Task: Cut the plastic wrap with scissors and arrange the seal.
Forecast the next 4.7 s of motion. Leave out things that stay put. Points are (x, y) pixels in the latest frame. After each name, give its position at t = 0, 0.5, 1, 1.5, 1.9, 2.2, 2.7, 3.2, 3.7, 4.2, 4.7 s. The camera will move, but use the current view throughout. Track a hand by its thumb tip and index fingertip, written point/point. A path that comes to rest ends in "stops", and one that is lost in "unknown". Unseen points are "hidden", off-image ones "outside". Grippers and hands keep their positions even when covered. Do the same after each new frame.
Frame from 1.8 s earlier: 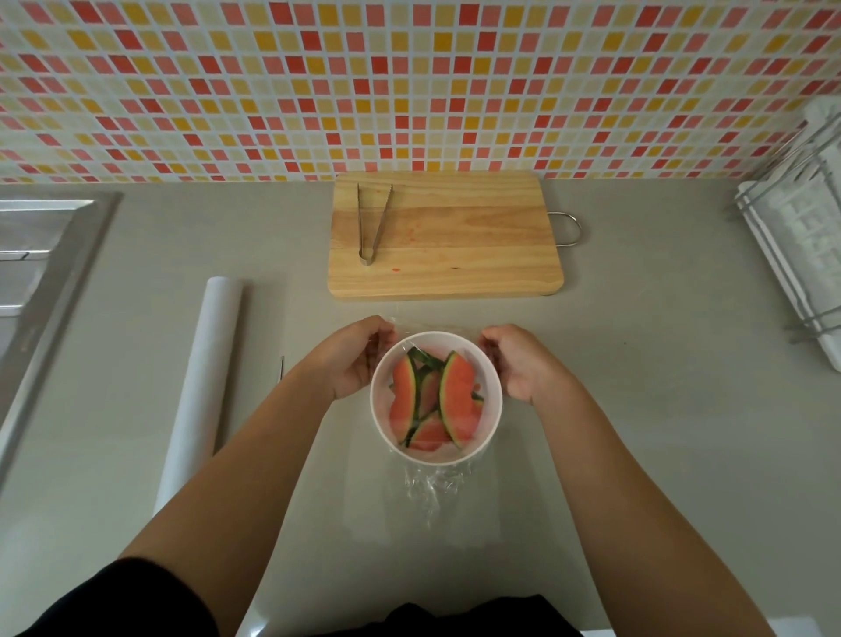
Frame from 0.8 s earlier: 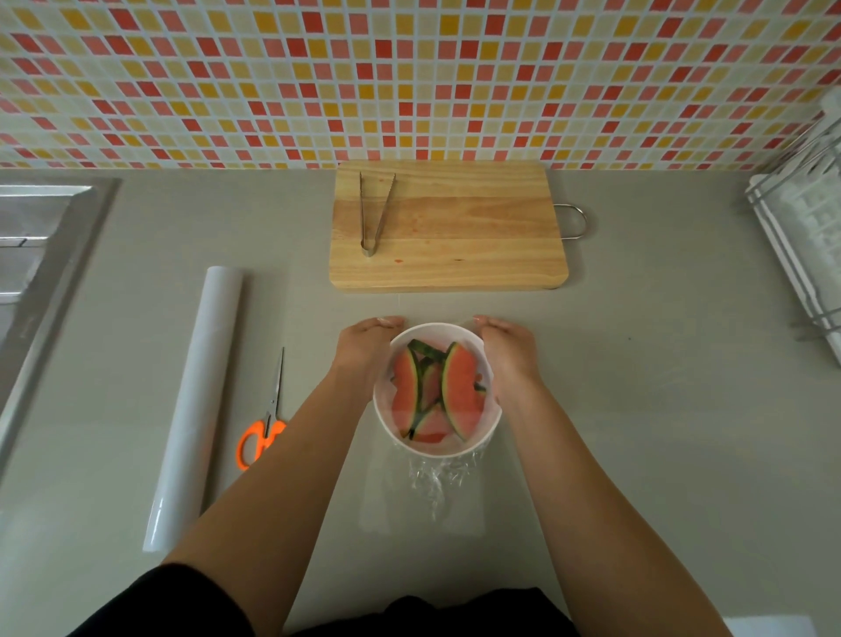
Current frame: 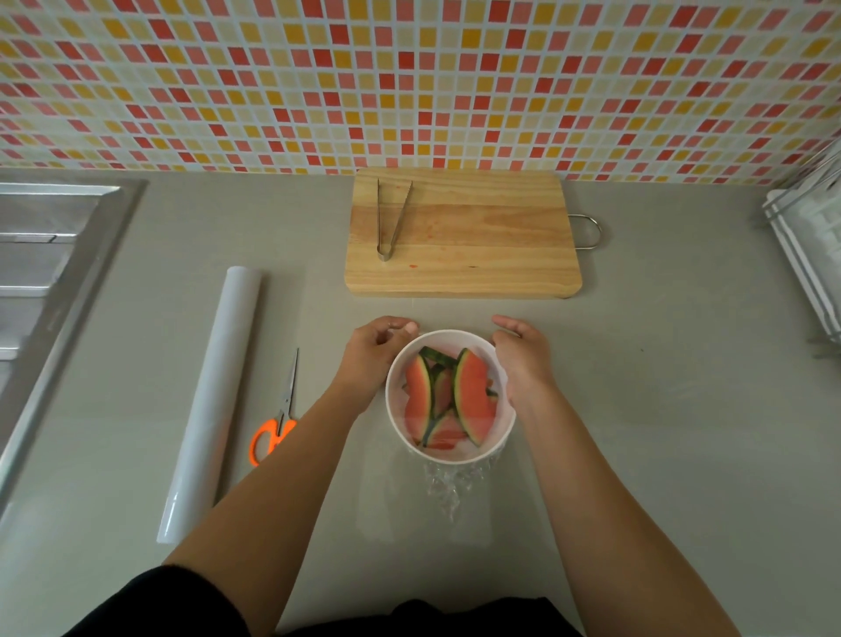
white bowl of watermelon slices: (451, 397) (453, 397) (455, 399) (456, 400) (457, 400) (461, 403) (462, 401) (439, 418) (439, 423) (439, 423) (440, 416)
clear plastic wrap sheet: (451, 399) (453, 400) (455, 401) (456, 402) (458, 402) (460, 405) (462, 404) (442, 418) (440, 420) (440, 420) (440, 413)
left hand: (414, 323)/(419, 328) (417, 338)/(416, 312) (379, 314)/(396, 311) (391, 326)/(438, 346) (378, 331)/(405, 389) (391, 357)/(394, 420) (440, 295)/(452, 338) (392, 335)/(408, 374) (405, 335)/(399, 365) (400, 331)/(396, 362) (401, 336)/(402, 357)
right hand: (501, 342)/(493, 314) (502, 341)/(492, 314) (495, 336)/(484, 313) (501, 339)/(489, 314) (501, 336)/(490, 313) (480, 326)/(474, 315) (531, 331)/(503, 377) (476, 357)/(474, 374) (480, 359)/(482, 371) (469, 350)/(471, 369) (471, 341)/(462, 355)

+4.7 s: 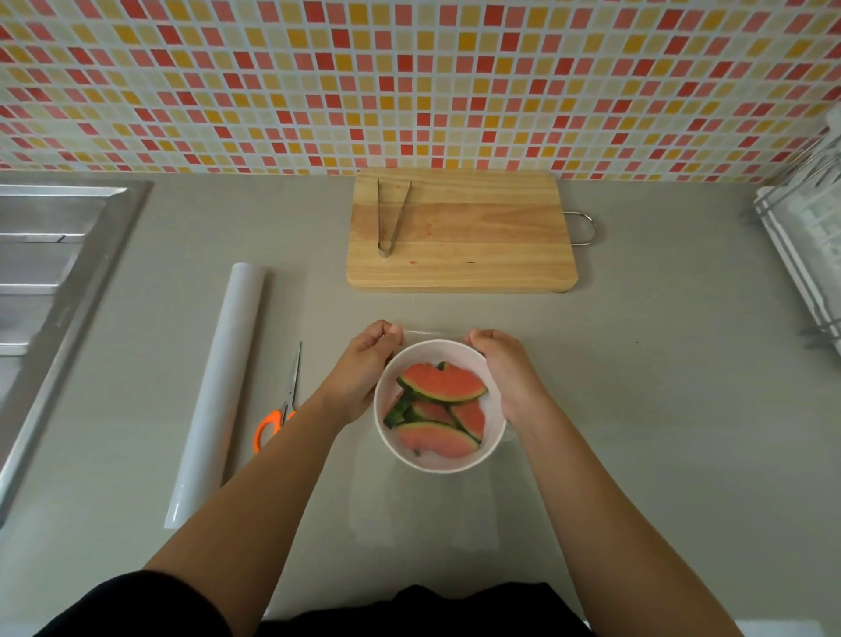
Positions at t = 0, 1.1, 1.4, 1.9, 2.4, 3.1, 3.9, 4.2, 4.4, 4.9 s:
left hand: (401, 328)/(402, 349) (388, 361)/(401, 327) (388, 363)/(401, 330) (410, 356)/(418, 350) (350, 348)/(370, 329) (369, 353)/(418, 350) (352, 390)/(397, 367) (355, 390)/(403, 373) (344, 387)/(371, 389) (345, 342)/(381, 336)
right hand: (470, 334)/(461, 347) (510, 365)/(535, 331) (510, 326)/(498, 305) (474, 338)/(445, 340) (476, 338)/(445, 342) (484, 334)/(447, 343) (492, 333)/(452, 342) (497, 332)/(449, 347) (501, 325)/(454, 346) (533, 371)/(503, 365)

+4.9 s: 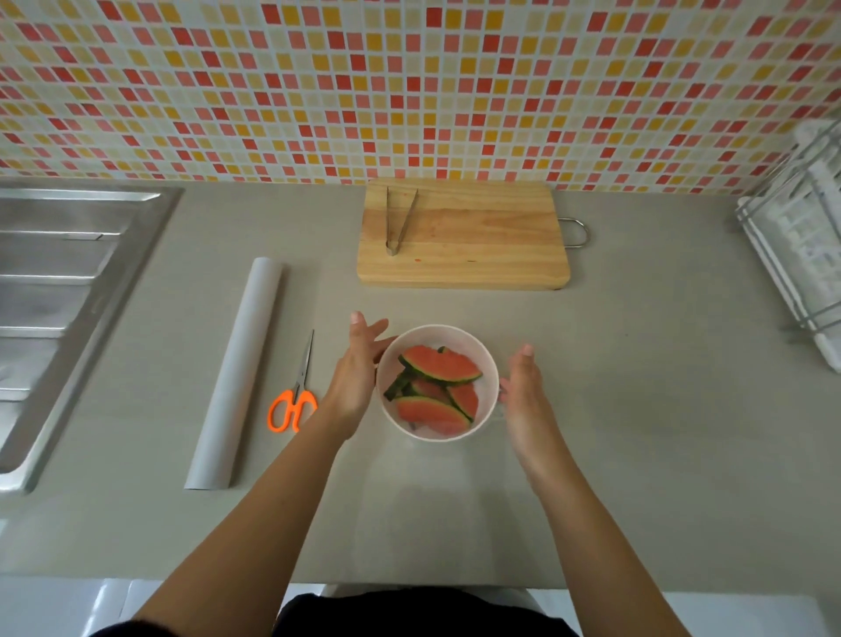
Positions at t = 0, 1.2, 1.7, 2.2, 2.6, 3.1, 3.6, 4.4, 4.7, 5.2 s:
left hand: (356, 316)/(388, 321) (424, 332)/(426, 343) (422, 314)/(426, 344) (425, 318)/(430, 334) (423, 311)/(429, 331) (403, 331)/(401, 302) (390, 346)/(397, 312) (393, 332)/(420, 322) (385, 328)/(422, 323) (366, 357)/(385, 334)
right hand: (524, 342)/(500, 348) (462, 334)/(466, 342) (450, 320)/(450, 340) (461, 306)/(451, 328) (457, 309)/(446, 328) (471, 330)/(476, 297) (488, 346)/(485, 315) (500, 330)/(468, 320) (505, 327)/(464, 326) (490, 311)/(465, 305)

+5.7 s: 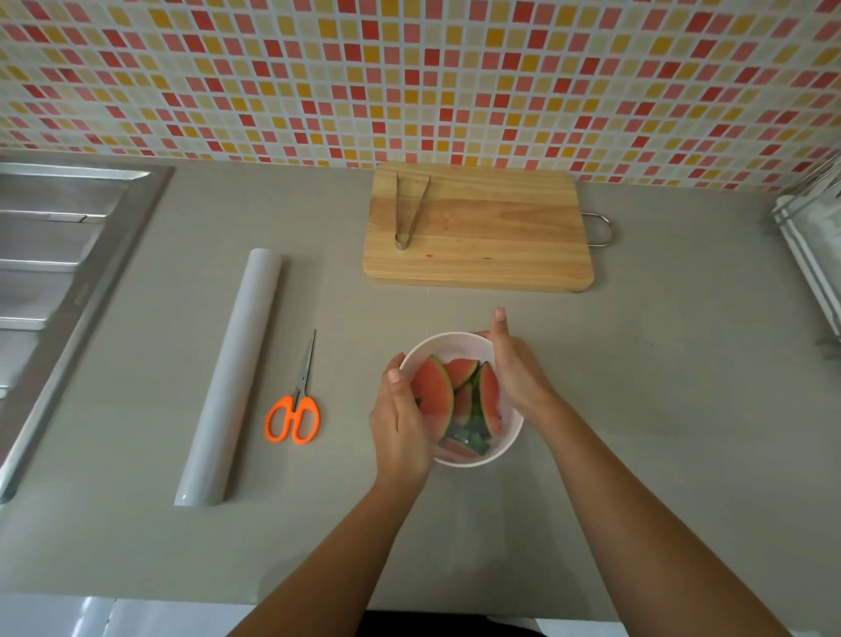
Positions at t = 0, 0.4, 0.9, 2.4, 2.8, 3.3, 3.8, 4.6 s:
white bowl of watermelon slices: (459, 399) (462, 399) (462, 405) (473, 405) (472, 406) (466, 384) (463, 372) (464, 362)
clear plastic wrap sheet: (459, 399) (462, 399) (462, 405) (473, 405) (472, 406) (466, 384) (463, 372) (464, 362)
left hand: (391, 370)/(413, 350) (407, 345)/(404, 330) (404, 360)/(424, 351) (422, 320)/(438, 339) (374, 376)/(393, 362) (373, 343)/(425, 332) (389, 361)/(430, 343) (357, 336)/(385, 336)
right hand: (498, 304)/(455, 350) (513, 300)/(462, 315) (479, 295)/(442, 350) (506, 324)/(508, 396) (530, 314)/(483, 316) (545, 329)/(482, 340) (529, 322)/(483, 320) (505, 374)/(527, 335)

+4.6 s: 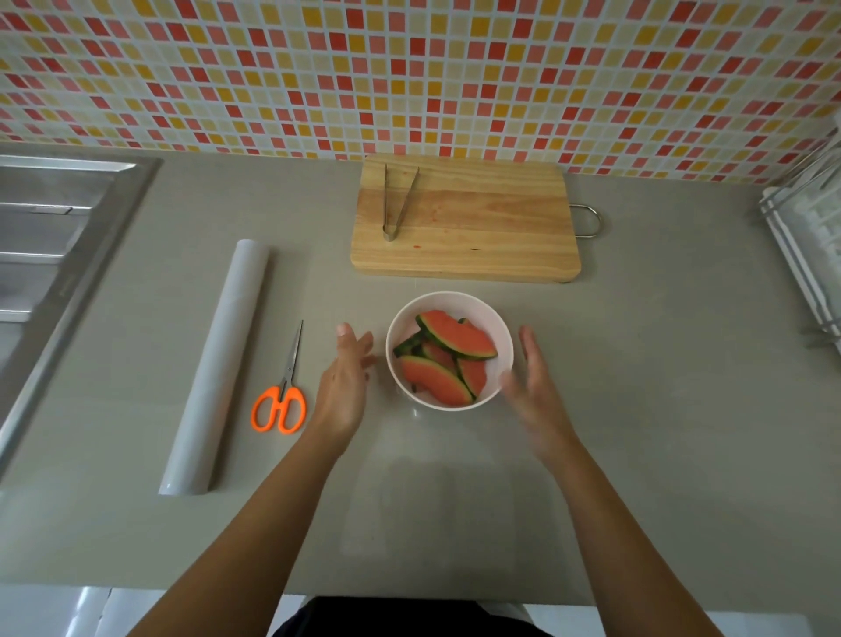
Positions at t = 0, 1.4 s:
white bowl of watermelon slices: (449, 351) (453, 304)
clear plastic wrap sheet: (449, 351) (453, 304)
left hand: (341, 325)/(372, 327) (386, 307)/(418, 307)
right hand: (488, 361)/(513, 324) (470, 354)/(496, 284)

